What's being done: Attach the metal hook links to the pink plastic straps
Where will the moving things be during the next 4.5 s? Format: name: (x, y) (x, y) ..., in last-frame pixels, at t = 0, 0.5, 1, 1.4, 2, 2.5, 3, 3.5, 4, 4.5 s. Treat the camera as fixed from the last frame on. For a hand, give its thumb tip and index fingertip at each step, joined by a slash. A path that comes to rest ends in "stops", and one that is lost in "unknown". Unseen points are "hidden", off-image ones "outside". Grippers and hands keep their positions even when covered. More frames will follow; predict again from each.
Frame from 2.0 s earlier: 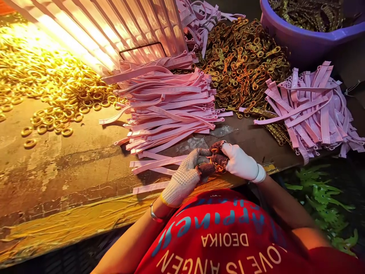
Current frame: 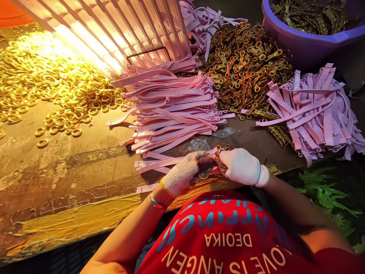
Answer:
pink plastic strap: hidden hidden (189, 129) (193, 146) (184, 140) (186, 136) (182, 158) (178, 158) hidden hidden
metal hook link: (217, 158) (215, 155) (242, 130) (215, 153) (209, 164) (213, 164) (225, 154) hidden hidden hidden
gold ring: (215, 160) (213, 155) (240, 129) hidden hidden hidden hidden hidden hidden hidden
left hand: (217, 162)/(213, 165) (214, 151)/(209, 159) (213, 133)/(216, 131) (208, 156)/(205, 167) (211, 169)/(210, 176) (205, 173)/(210, 176) (172, 169)/(177, 163) (226, 157)/(232, 156) (235, 150)/(241, 147) (255, 139)/(251, 140)
right hand: (222, 166)/(219, 162) (218, 166)/(217, 161) (244, 132)/(236, 131) (224, 163)/(215, 154) (216, 163)/(217, 168) (221, 169)/(221, 170) (235, 163)/(234, 162) (259, 137)/(257, 133) (260, 138)/(256, 133) (248, 104)/(244, 104)

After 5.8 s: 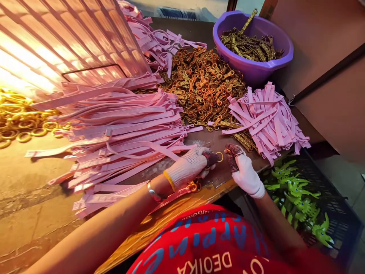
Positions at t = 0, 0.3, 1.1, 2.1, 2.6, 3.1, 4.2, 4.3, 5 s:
pink plastic strap: (154, 146) (154, 146) (154, 146) (141, 146) (138, 153) (145, 153) (123, 178) (134, 188) (129, 191)
metal hook link: (229, 152) (219, 158) (204, 182) (191, 166) (183, 170) (185, 174) (195, 167) (196, 167) hidden
gold ring: (219, 157) (206, 162) (194, 195) (180, 171) hidden hidden hidden hidden hidden
left hand: (214, 162)/(212, 169) (205, 173)/(210, 172) (203, 185)/(195, 191) (185, 167)/(188, 163) (171, 169)/(168, 189) (178, 179)/(179, 185) (143, 192)/(151, 190) (125, 198)/(133, 194) (168, 194)/(176, 165)
right hand: (229, 159)/(225, 148) (215, 164)/(214, 155) (202, 187)/(190, 180) (205, 172)/(193, 165) (194, 176)/(182, 170) (191, 168)/(193, 179) (199, 177)/(200, 175) (204, 174)/(203, 171) (192, 149)/(183, 147)

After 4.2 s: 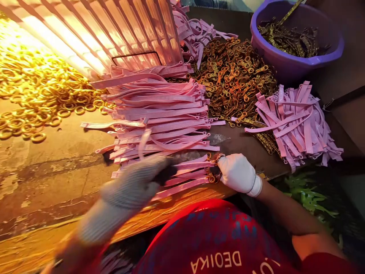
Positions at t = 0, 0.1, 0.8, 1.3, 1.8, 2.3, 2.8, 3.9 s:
pink plastic strap: (157, 158) (164, 168) (160, 169) hidden hidden hidden hidden hidden
pink plastic strap: hidden hidden (125, 124) (125, 124) (125, 124) (125, 124) (125, 124) (163, 147)
metal hook link: hidden hidden (208, 138) (202, 162) (202, 175) (203, 172) (196, 164) (196, 162)
gold ring: hidden hidden (200, 177) (198, 165) (202, 179) (204, 172) hidden hidden
left hand: (173, 173)/(178, 173) (158, 175)/(162, 173) (194, 180)/(200, 154) (199, 174)/(201, 168) (202, 175)/(193, 190) (194, 179)/(193, 183) (188, 158)/(186, 175) (190, 166)/(188, 176)
right hand: (219, 170)/(219, 168) (223, 168)/(222, 165) (217, 141)/(209, 138) (196, 165)/(197, 156) (201, 179)/(190, 173) (210, 178)/(203, 180) (196, 174)/(200, 177) (202, 162)/(204, 167)

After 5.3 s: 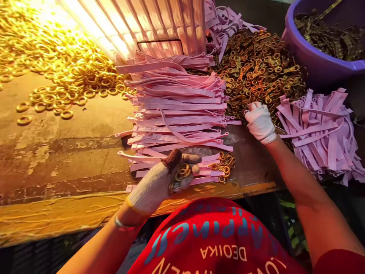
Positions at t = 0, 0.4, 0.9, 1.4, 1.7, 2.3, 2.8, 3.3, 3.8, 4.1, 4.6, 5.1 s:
pink plastic strap: (188, 141) (188, 141) (188, 141) (188, 141) (188, 141) (184, 140) (175, 143) (179, 145) (179, 147) (169, 150) (189, 161) hidden
metal hook link: (248, 110) (240, 122) (212, 169) (215, 171) (216, 168) (232, 151) (206, 164) (210, 165) (207, 172) (214, 172) (223, 164) hidden
gold ring: (185, 170) (191, 160) (207, 167) (212, 169) (213, 167) hidden hidden hidden hidden hidden hidden hidden
left hand: (183, 151)/(195, 161) (196, 159)/(195, 165) (212, 177)/(210, 174) (210, 171)/(205, 178) (211, 163)/(206, 173) (219, 141)/(222, 138) (202, 163)/(197, 176) (204, 170)/(205, 173) (201, 176)/(205, 179) (191, 175)/(196, 175) (177, 156)/(184, 158) (198, 158)/(199, 162)
right hand: (247, 117)/(244, 117) (245, 118)/(243, 114) (208, 172)/(204, 160) (215, 176)/(208, 161) (218, 176)/(219, 173) (236, 164)/(232, 152) (217, 170)/(212, 168) (219, 163)/(219, 171) (219, 177)/(213, 174) (221, 177)/(220, 177) (246, 126)/(242, 124) (248, 126)/(243, 120)

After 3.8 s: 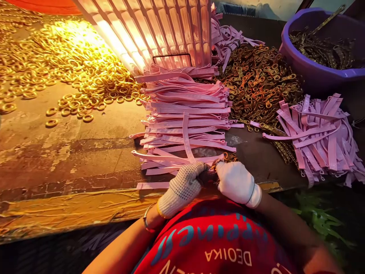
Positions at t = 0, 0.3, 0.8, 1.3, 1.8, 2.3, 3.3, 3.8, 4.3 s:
pink plastic strap: (187, 146) (179, 149) (197, 158) hidden hidden hidden hidden hidden hidden
metal hook link: (213, 169) (220, 169) (228, 162) hidden hidden hidden hidden hidden hidden
metal hook link: hidden hidden (247, 121) (247, 120) (224, 167) (223, 164) (237, 150) (230, 155) (226, 161)
gold ring: hidden hidden hidden (201, 157) (219, 170) (219, 165) (235, 150) hidden hidden
left hand: (207, 174)/(211, 177) (198, 172)/(202, 172) (186, 153)/(192, 157) (205, 155)/(206, 160) (217, 168)/(223, 168) (217, 165)/(213, 173) (211, 152)/(212, 153) (166, 144)/(167, 145) (173, 146)/(174, 143)
right hand: (224, 175)/(218, 173) (226, 176)/(225, 176) (249, 128)/(245, 126) (250, 128)/(245, 123) (221, 174)/(215, 166) (223, 170)/(220, 160) (240, 158)/(236, 150) (237, 161)/(230, 151) (234, 171)/(225, 158)

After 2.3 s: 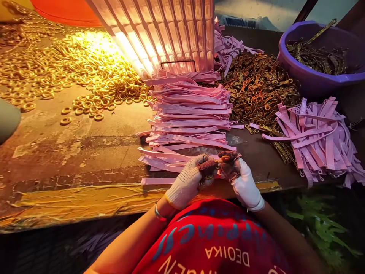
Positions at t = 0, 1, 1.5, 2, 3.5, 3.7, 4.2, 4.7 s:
pink plastic strap: hidden (177, 133) (177, 136) (183, 131) (186, 156) (171, 159) stops
metal hook link: (223, 160) (237, 149) (230, 153) (226, 157) (230, 161) (231, 160) hidden hidden
metal hook link: hidden hidden hidden hidden hidden hidden (255, 110) (218, 157)
gold ring: (220, 161) (235, 149) hidden hidden hidden hidden hidden hidden
gold ring: hidden hidden hidden hidden hidden hidden (204, 157) (214, 158)
left hand: (218, 161)/(214, 169) (212, 150)/(213, 151) (170, 142)/(171, 143) (179, 140)/(178, 138) (169, 161)/(176, 160) (179, 152)/(179, 154) (208, 154)/(209, 158) (213, 157)/(209, 166)
right hand: (223, 165)/(221, 156) (240, 156)/(236, 149) (237, 160)/(231, 150) (234, 167)/(225, 154) (237, 168)/(237, 168) (243, 137)/(241, 132) (252, 107)/(253, 107) (218, 165)/(213, 159)

